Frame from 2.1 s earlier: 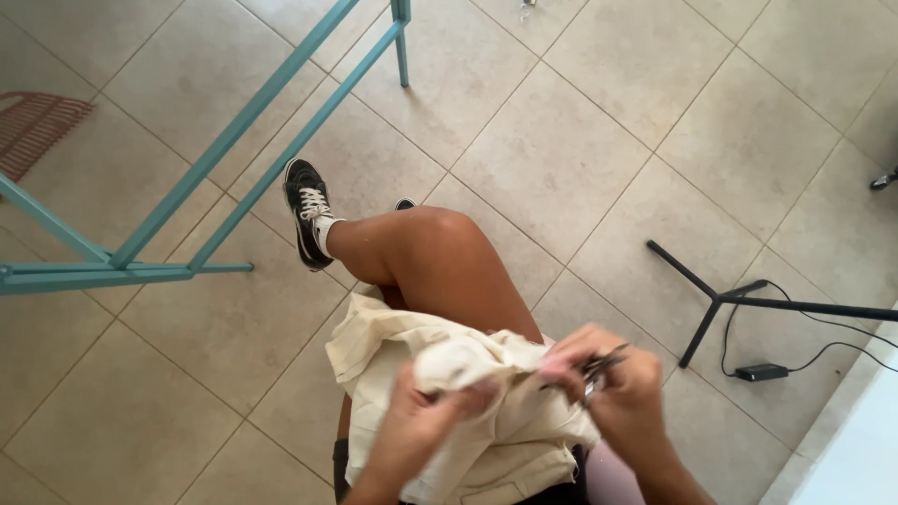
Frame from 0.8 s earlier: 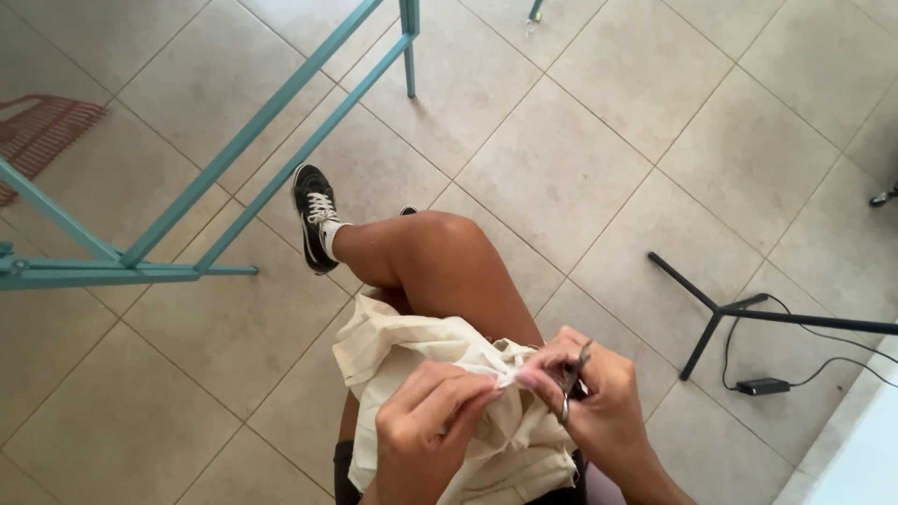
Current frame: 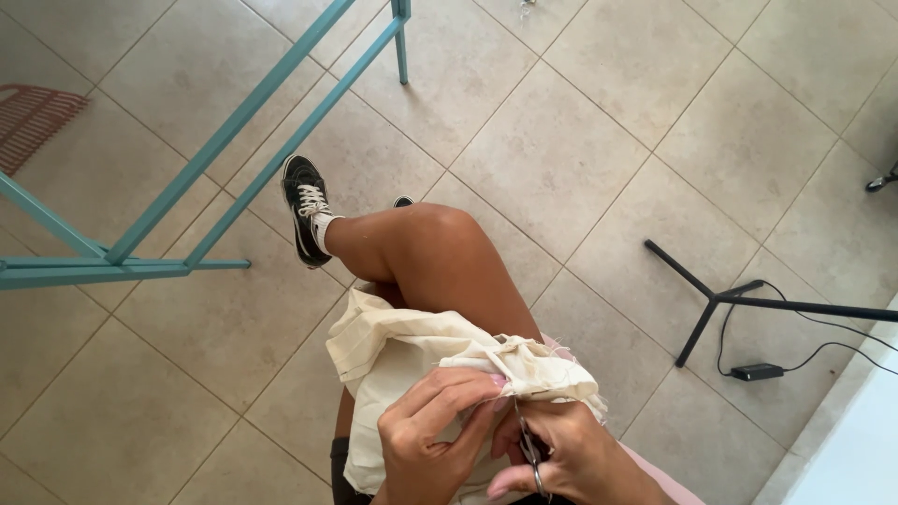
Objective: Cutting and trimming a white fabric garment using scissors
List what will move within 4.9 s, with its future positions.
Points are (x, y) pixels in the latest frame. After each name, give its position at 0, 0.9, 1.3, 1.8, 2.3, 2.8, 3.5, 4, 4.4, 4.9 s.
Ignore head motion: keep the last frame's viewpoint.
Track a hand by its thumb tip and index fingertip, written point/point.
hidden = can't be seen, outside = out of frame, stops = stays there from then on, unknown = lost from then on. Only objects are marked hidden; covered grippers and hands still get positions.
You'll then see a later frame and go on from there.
cream-white fabric garment: (452, 376) (451, 371) (455, 373) (459, 397) (450, 438) (495, 237) (464, 307) (471, 310) stops
small metal scissors: (530, 446) (540, 447) (617, 442) (609, 382) (516, 369) (529, 392) (542, 416) (495, 445) (496, 444) (504, 466)
left hand: (500, 390)/(501, 386) (497, 401)/(509, 402) (508, 396)/(505, 398) (441, 385)/(445, 389) (398, 365)/(407, 375) (492, 484)/(454, 504) (419, 392)/(427, 394) (428, 414)/(432, 412) (430, 416)/(426, 416) (421, 419)/(421, 426)
right hand: (489, 497)/(506, 452) (507, 496)/(503, 450) (556, 480)/(563, 433) (553, 365)/(561, 360) (458, 351)/(442, 322) (583, 458)/(593, 434) (496, 442)/(519, 399) (466, 493)/(485, 438) (463, 487)/(486, 435) (471, 496)/(470, 457)

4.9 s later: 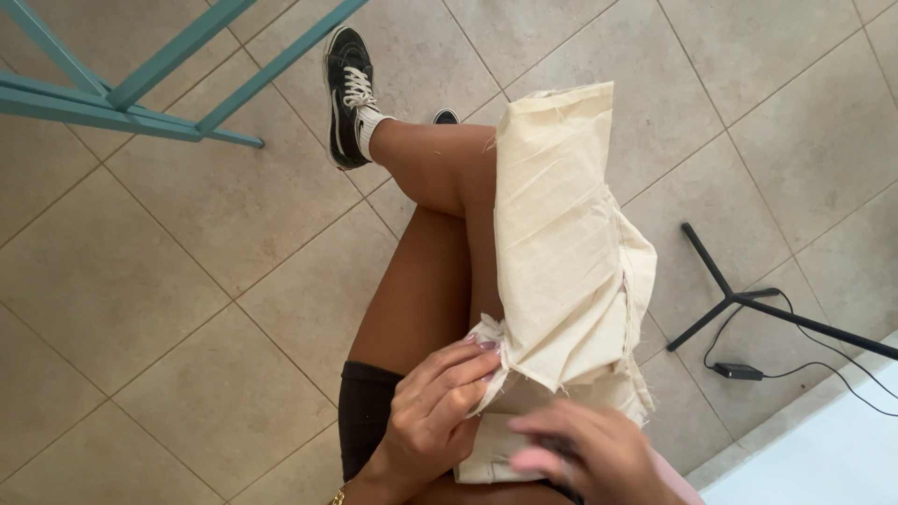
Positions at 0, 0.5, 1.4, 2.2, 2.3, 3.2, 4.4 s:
cream-white fabric garment: (564, 281) (566, 290) (569, 294) (572, 295) (572, 295) (554, 307) (559, 301)
small metal scissors: (556, 447) (584, 405) (514, 420) (519, 412) (522, 414) (604, 429) (509, 415)
left hand: (485, 385)/(482, 391) (462, 380)/(465, 385) (493, 382)/(494, 374) (495, 387)/(496, 377) (493, 387)/(495, 377) (466, 375)/(477, 369) (453, 390)/(473, 382)
right hand: (514, 469)/(518, 428) (522, 377)/(532, 369) (469, 450)/(493, 378) (475, 442)/(505, 400) (480, 443)/(501, 405) (543, 394)/(557, 385) (466, 473)/(498, 405)

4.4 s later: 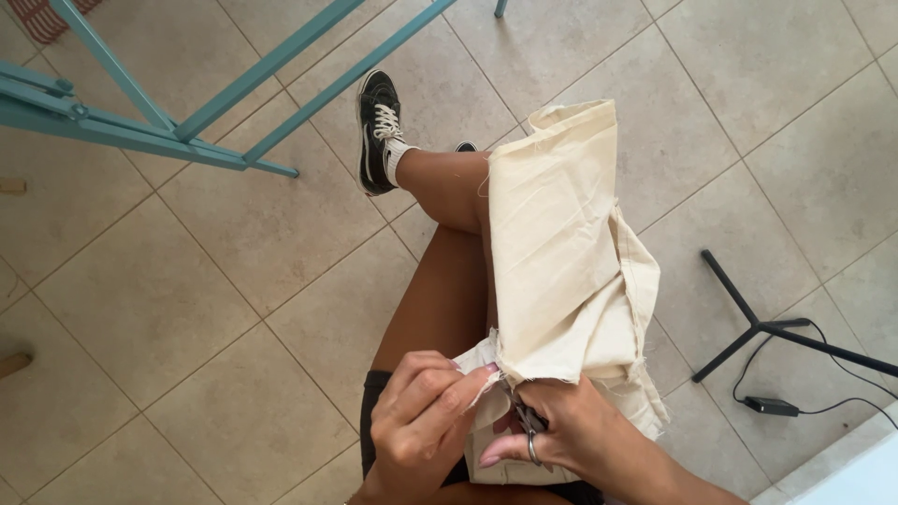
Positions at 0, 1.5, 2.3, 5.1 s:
cream-white fabric garment: (564, 297) (558, 300) (566, 297) (596, 308)
small metal scissors: (523, 414) (559, 371) (562, 363) (631, 503)
left hand: (471, 375)/(488, 368) (467, 358)/(478, 371) (505, 452)/(509, 449) (563, 438)/(576, 432)
right hand: (483, 468)/(513, 403) (516, 384)/(508, 367) (522, 404)/(520, 391) outside/(578, 499)

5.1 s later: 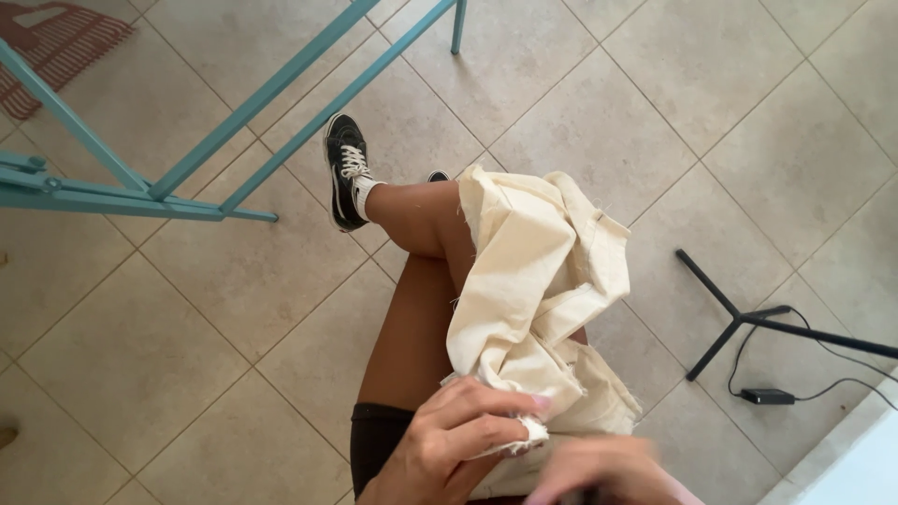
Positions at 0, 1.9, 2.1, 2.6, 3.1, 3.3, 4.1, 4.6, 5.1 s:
cream-white fabric garment: (536, 316) (530, 326) (529, 326) (534, 327) (497, 337) (492, 329) (497, 329) (498, 314) (498, 317)
small metal scissors: (586, 497) (527, 494) (526, 485) (544, 501) (554, 459) (559, 429) (602, 434) (544, 422) (561, 365)
left hand: (515, 441)/(528, 434) (491, 471)/(515, 467) (487, 468)/(520, 463) (490, 464)/(508, 458) (412, 455)/(425, 335) (473, 423)/(461, 378) (449, 363)/(449, 379) (477, 359)/(480, 354) (453, 362)/(468, 365)
right hand: outside/(540, 500) outside outside outside outside/(505, 444) (487, 442)/(510, 380) (531, 436)/(570, 393) (514, 388)/(501, 377) (518, 370)/(515, 361)

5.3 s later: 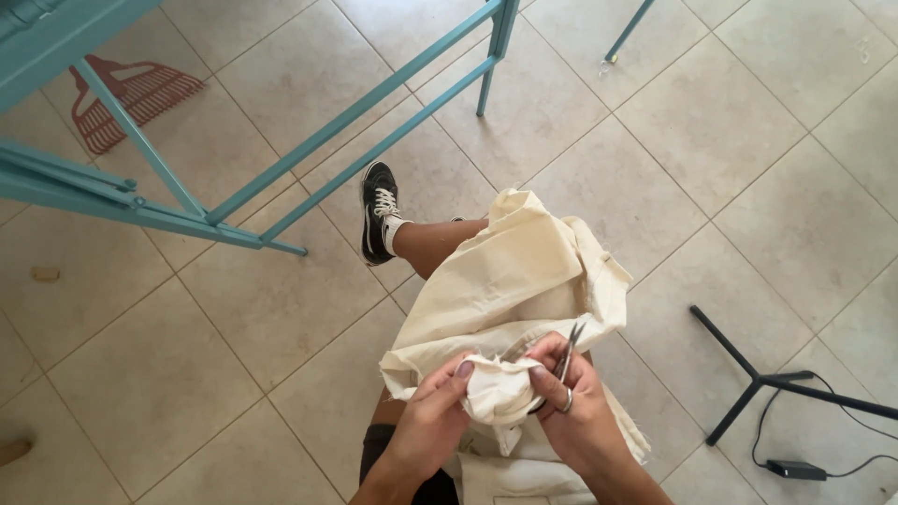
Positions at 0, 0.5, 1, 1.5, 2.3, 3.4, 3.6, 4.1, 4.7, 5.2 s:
small metal scissors: (565, 365) (590, 410) (570, 388) (578, 365) (577, 388) (603, 458) (616, 453) (580, 375) (632, 390) (556, 482)
left hand: (469, 364)/(498, 360) (519, 426)/(499, 430) (527, 434)/(519, 432) (480, 382)/(494, 357) (487, 371)/(516, 321) (538, 437)/(537, 419) (536, 445)/(534, 416) (532, 435)/(532, 417) (525, 446)/(513, 425) (518, 439)/(522, 431)
right hand: (532, 373)/(532, 363) (540, 393)/(550, 386) (511, 389)/(520, 366) (537, 354)/(541, 357) (528, 383)/(536, 352) (553, 442)/(551, 415) (562, 426)/(551, 422) (540, 387)/(547, 367) (567, 445)/(579, 354) outside

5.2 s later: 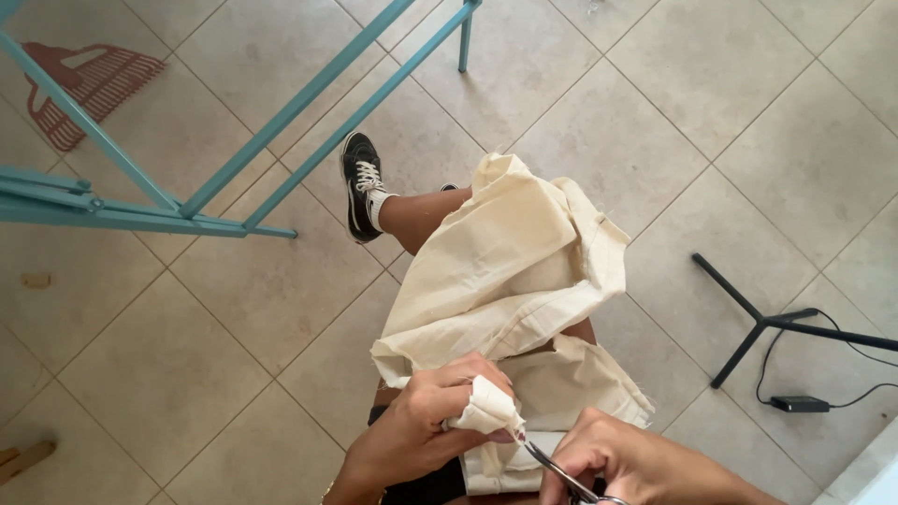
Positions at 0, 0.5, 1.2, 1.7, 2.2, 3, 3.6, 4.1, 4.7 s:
small metal scissors: (554, 469) (555, 467) (553, 466) (557, 473) (565, 467) (554, 380) (536, 410) (556, 395) (554, 376)
left hand: (511, 431)/(515, 421) (523, 448)/(504, 427) (526, 450)/(502, 438) (527, 464)/(509, 447) (528, 470)/(503, 457) (538, 466)/(493, 441) (535, 493)/(475, 465) (531, 464)/(484, 448) (536, 475)/(494, 467)
right hand: outside outside outside/(523, 489) (524, 498)/(524, 499) (528, 503)/(544, 481) (520, 413)/(483, 368) (527, 473)/(504, 437) (522, 440)/(524, 414) (526, 414)/(526, 375)

